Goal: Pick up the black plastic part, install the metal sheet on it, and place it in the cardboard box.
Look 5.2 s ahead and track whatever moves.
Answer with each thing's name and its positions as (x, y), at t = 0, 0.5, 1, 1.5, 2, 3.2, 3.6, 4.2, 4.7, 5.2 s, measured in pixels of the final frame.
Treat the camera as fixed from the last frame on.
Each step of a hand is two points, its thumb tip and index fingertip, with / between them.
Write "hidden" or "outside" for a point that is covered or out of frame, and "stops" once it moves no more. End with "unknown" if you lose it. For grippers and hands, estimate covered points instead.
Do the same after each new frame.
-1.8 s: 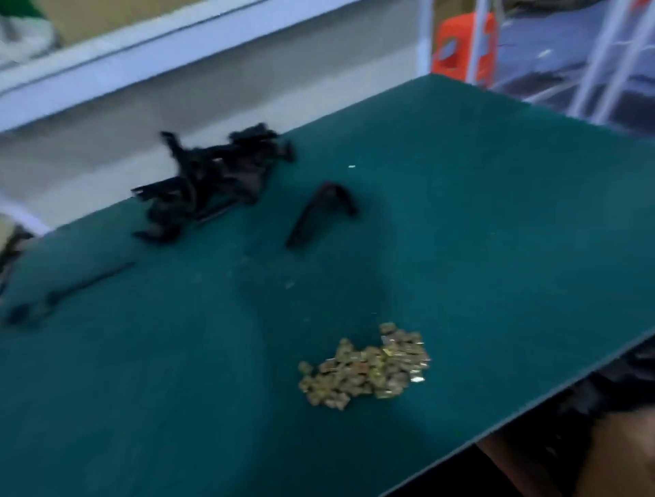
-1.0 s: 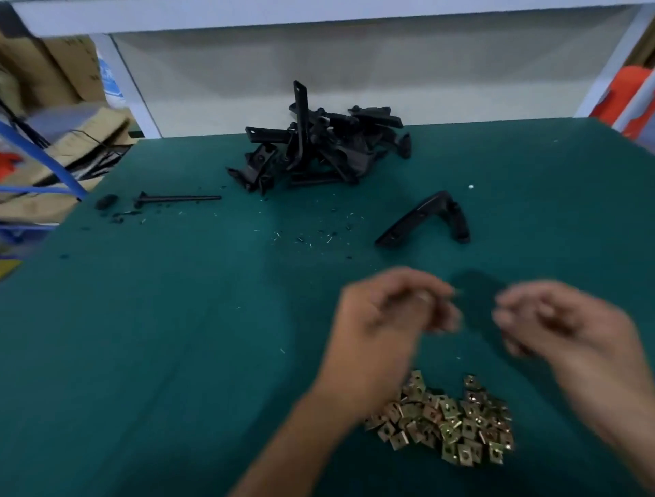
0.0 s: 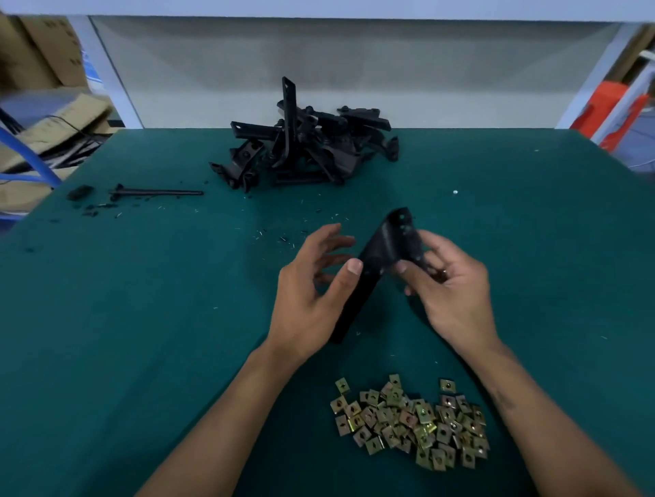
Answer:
black angled plastic part: (379, 256) (352, 256) (342, 252) (333, 250) (355, 276) (357, 273) (359, 269) stops
brass-colored metal clip: (447, 385) (447, 385) (447, 385) (452, 382) hidden hidden (384, 266) (399, 256) (390, 266) (389, 272)
left hand: (355, 258)/(341, 230) (354, 263)/(348, 286) (359, 266)/(354, 251) (329, 249)/(348, 262) (375, 292)/(381, 291) (367, 279)/(334, 291) (365, 279)/(333, 288) (367, 279)/(331, 292) (370, 282)/(341, 283) (363, 277)/(336, 285)
right hand: (397, 262)/(401, 233) (422, 276)/(411, 286) (450, 398)/(438, 380) (448, 388)/(455, 389) (452, 340)/(443, 340) (393, 269)/(392, 252) (390, 271)/(389, 257) (397, 264)/(403, 249) (392, 271)/(397, 252) (389, 274)/(391, 264)

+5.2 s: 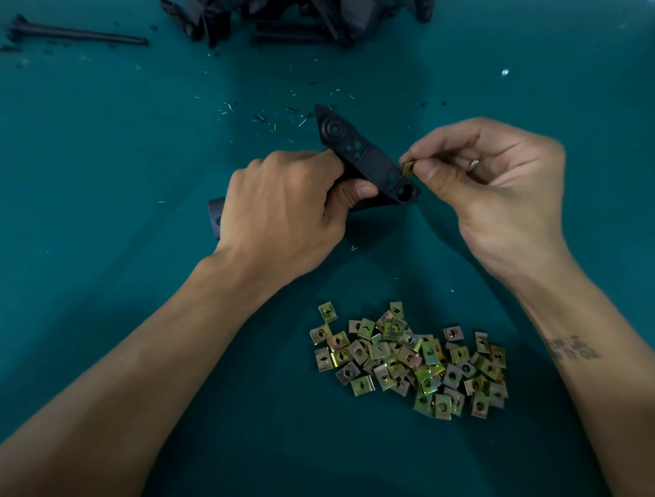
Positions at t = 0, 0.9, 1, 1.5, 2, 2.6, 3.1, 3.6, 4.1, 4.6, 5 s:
brass-colored metal clip: (407, 167) (404, 168) (405, 166) (401, 159) (409, 159) (403, 163) (400, 170) (394, 173) (392, 177) (394, 178) (401, 180)
left hand: (369, 170)/(328, 183) (381, 177)/(342, 185) (376, 172)/(335, 186) (366, 167)/(331, 183) (372, 170)/(338, 177) (372, 167)/(337, 178) (369, 169)/(340, 178) (363, 173)/(330, 185) (361, 173)/(330, 188) (362, 173)/(331, 188) (367, 173)/(326, 193)
right hand: (407, 170)/(415, 151) (406, 171)/(410, 161) (407, 166)/(417, 154) (407, 159)/(420, 153) (412, 161)/(425, 154) (411, 160)/(421, 154) (405, 162)/(417, 156) (398, 168)/(409, 165) (396, 174)/(407, 169) (395, 178)/(417, 181) (402, 176)/(418, 187)

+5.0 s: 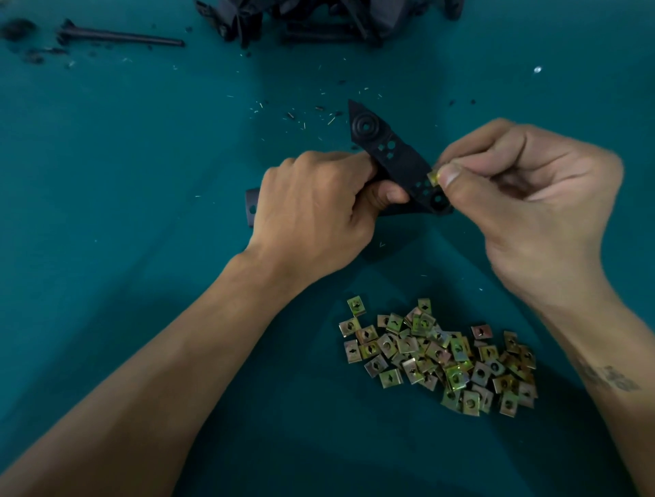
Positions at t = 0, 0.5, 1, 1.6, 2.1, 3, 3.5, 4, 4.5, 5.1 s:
black angled plastic part: (402, 164) (411, 180) (400, 163) (403, 167) (393, 158) (375, 134) (406, 171) (427, 210) (427, 205) (426, 205)
brass-colored metal clip: (434, 177) (441, 199) (431, 176) (425, 187) (416, 172) (398, 141) (428, 187) (444, 237) (444, 231) (442, 230)
brass-colored metal clip: (356, 305) (356, 305) (356, 305) (356, 305) (356, 305) (362, 310) (512, 119) (438, 182) (439, 176) (426, 180)
left hand: (399, 170)/(357, 190) (413, 187)/(371, 200) (394, 169)/(366, 182) (391, 173)/(367, 185) (393, 168)/(357, 185) (376, 145)/(345, 165) (409, 180)/(361, 194) (427, 199)/(371, 226) (427, 197)/(372, 219) (426, 195)/(369, 217)
right hand: (435, 174)/(453, 185) (441, 182)/(472, 189) (446, 174)/(457, 182) (475, 157)/(440, 183) (471, 139)/(433, 175) (364, 311)/(365, 314) (508, 126)/(508, 101) (440, 170)/(449, 154) (440, 178)/(451, 167) (433, 183)/(450, 178)

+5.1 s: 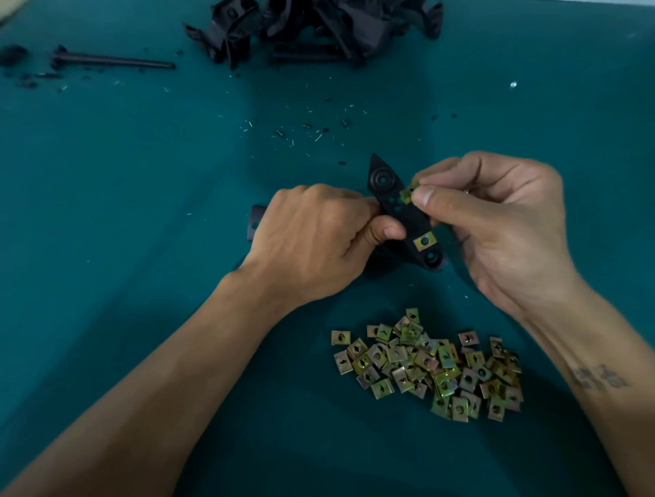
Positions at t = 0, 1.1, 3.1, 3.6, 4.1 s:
black angled plastic part: (409, 217) (390, 169) hidden hidden hidden
brass-colored metal clip: (425, 241) (417, 182) hidden hidden hidden
brass-colored metal clip: (408, 194) (367, 152) hidden hidden hidden
left hand: (407, 209)/(357, 230) (379, 161)/(346, 202) outside (450, 179)/(448, 160) (322, 124)/(343, 103)
right hand: (415, 196)/(430, 192) (424, 184)/(396, 196) unknown

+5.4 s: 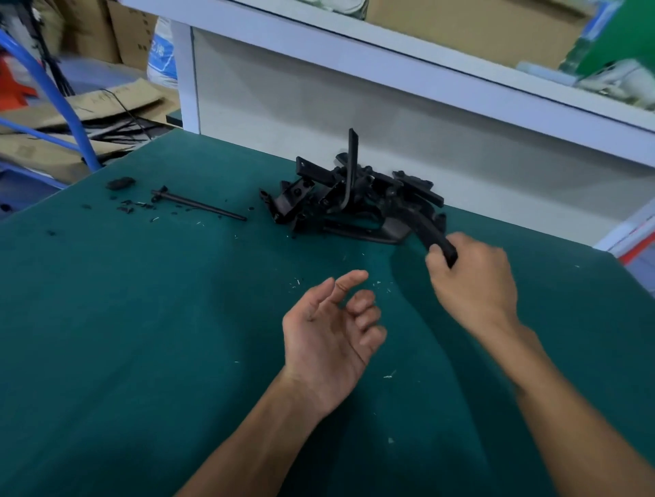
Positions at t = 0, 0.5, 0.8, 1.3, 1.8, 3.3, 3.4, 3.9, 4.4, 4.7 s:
black angled plastic part: (414, 220) (372, 315) (389, 330) (424, 409) (407, 377) (396, 348) stops
brass-colored metal clip: hidden hidden hidden outside hidden (456, 355) (451, 353) (451, 360) (452, 362) (456, 354)
left hand: (342, 283)/(368, 282) (359, 286)/(387, 284) (392, 308)/(410, 305) (438, 427)/(457, 430) (427, 370)/(431, 382) (414, 343)/(416, 360) (415, 345)/(418, 360) (420, 353)/(414, 363) stops
right hand: (437, 246)/(447, 269) (407, 383)/(392, 404) (538, 475)/(523, 481) outside outside/(533, 495) (462, 357)/(461, 352) (454, 357)/(459, 351) (461, 368)/(461, 357) (461, 368)/(464, 363) (455, 358)/(463, 349)

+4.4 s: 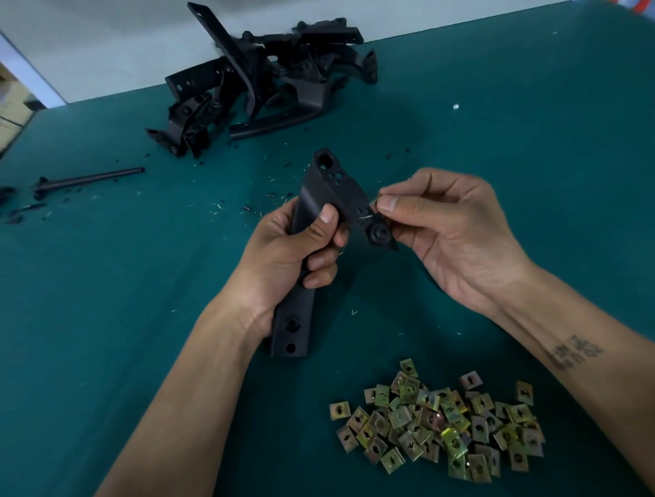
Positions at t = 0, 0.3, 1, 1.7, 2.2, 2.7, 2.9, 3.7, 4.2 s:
black angled plastic part: (310, 218) (310, 218) (312, 217) (316, 216) (333, 234) (315, 219) (311, 217) (309, 217) (303, 216)
brass-colored metal clip: (375, 205) (384, 195) (400, 192) (419, 188) (410, 199) (385, 210) (381, 204) (374, 202) (365, 201)
left hand: (337, 211)/(335, 223) (338, 212)/(336, 223) (338, 211)/(336, 219) (340, 211)/(341, 219) (361, 239)/(359, 244) (344, 214)/(338, 224) (340, 210)/(337, 221) (336, 210)/(337, 223) (331, 207)/(330, 229)
right hand: (385, 206)/(388, 199) (384, 199)/(390, 185) (384, 269)/(379, 281) (420, 186)/(426, 172) (411, 197)/(408, 180) (388, 210)/(391, 196) (391, 207)/(395, 195) (388, 203)/(381, 202) (347, 248)/(376, 200)

